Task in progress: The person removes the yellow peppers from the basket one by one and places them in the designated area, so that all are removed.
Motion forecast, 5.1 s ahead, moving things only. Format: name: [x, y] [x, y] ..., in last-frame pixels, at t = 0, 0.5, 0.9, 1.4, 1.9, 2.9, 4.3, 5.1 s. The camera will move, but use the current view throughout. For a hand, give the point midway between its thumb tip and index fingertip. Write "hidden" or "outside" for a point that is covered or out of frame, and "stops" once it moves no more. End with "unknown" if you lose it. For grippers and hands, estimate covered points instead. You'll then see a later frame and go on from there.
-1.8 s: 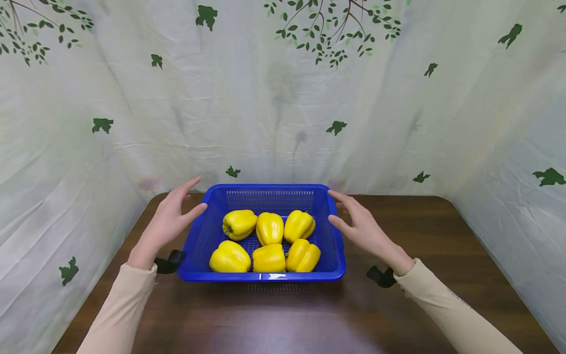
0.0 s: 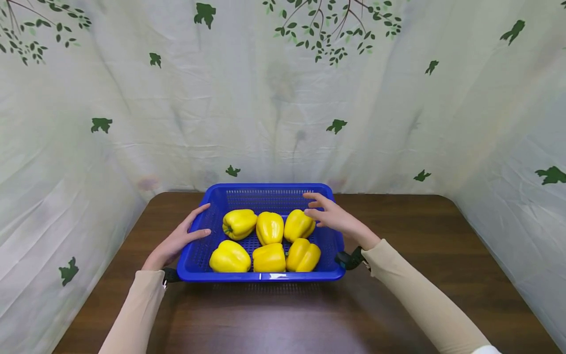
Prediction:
yellow bell pepper: [299, 225] [299, 225] [297, 225] [297, 221] [298, 221] [295, 220] [321, 205] [343, 205]
right hand: [296, 202] [290, 210] [288, 213] [287, 214] [288, 215] [288, 212] [319, 197] [341, 196]

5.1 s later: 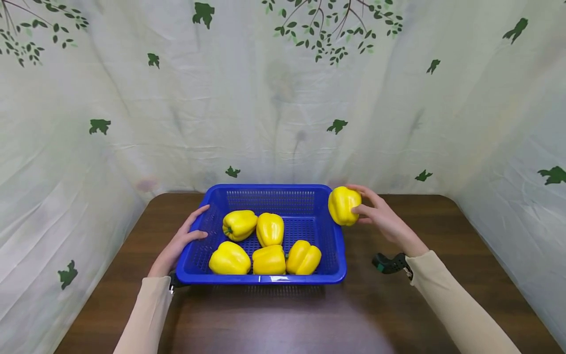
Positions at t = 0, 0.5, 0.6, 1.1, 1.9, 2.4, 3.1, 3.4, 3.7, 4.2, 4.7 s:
yellow bell pepper: [344, 206] [354, 207] [355, 208] [360, 214] [359, 221] stops
right hand: [342, 197] [353, 198] [353, 199] [357, 206] [355, 214] [351, 215] [352, 213] [356, 211] [359, 205] [355, 199] [337, 198]

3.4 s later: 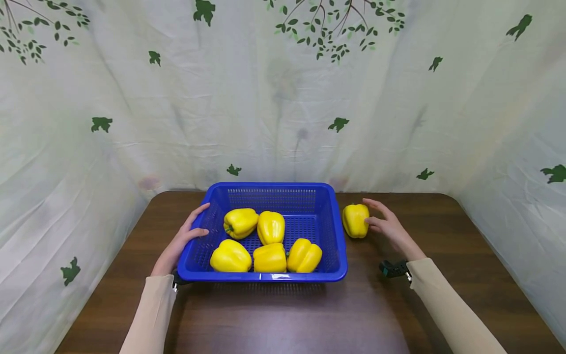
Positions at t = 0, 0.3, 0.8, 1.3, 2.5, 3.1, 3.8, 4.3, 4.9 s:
right hand: [357, 209] [360, 203] [356, 197] [338, 197] [289, 203] [278, 209] [268, 213] [261, 220] [261, 221]

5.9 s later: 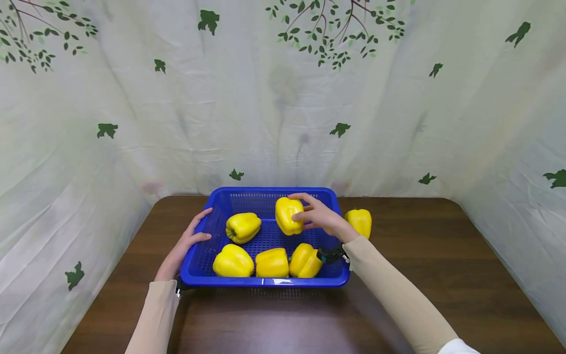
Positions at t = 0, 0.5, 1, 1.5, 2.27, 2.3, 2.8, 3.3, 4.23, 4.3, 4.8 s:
yellow bell pepper: [289, 215] [302, 213] [313, 209] [334, 207] [358, 209] [360, 209] [372, 212] [383, 215] [389, 223] stops
right hand: [282, 207] [295, 204] [308, 200] [329, 197] [355, 201] [356, 201] [368, 204] [380, 206] [387, 215] stops

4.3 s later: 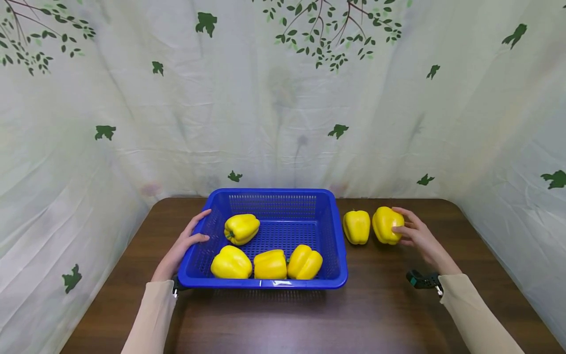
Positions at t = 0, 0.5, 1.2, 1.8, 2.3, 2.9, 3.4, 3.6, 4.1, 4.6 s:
right hand: [384, 217] [381, 219] [380, 220] [385, 219] [393, 212] [383, 209] [360, 211] [349, 213] [330, 216] [313, 222]

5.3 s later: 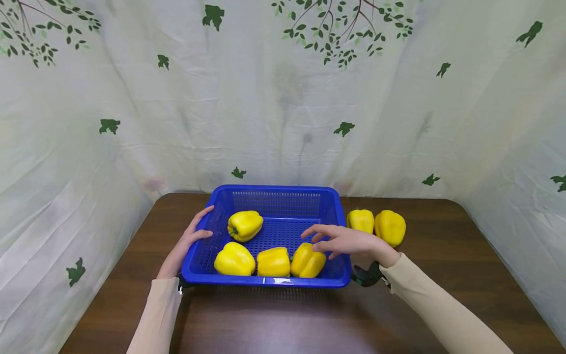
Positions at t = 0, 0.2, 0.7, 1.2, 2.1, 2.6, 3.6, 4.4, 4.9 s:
yellow bell pepper: [308, 261] [308, 262] [310, 262] [310, 262] [305, 255] [303, 237] [318, 225] [339, 218] [356, 216]
right hand: [299, 242] [295, 243] [297, 250] [293, 261] [291, 253] [294, 229] [313, 215] [336, 208] [352, 206]

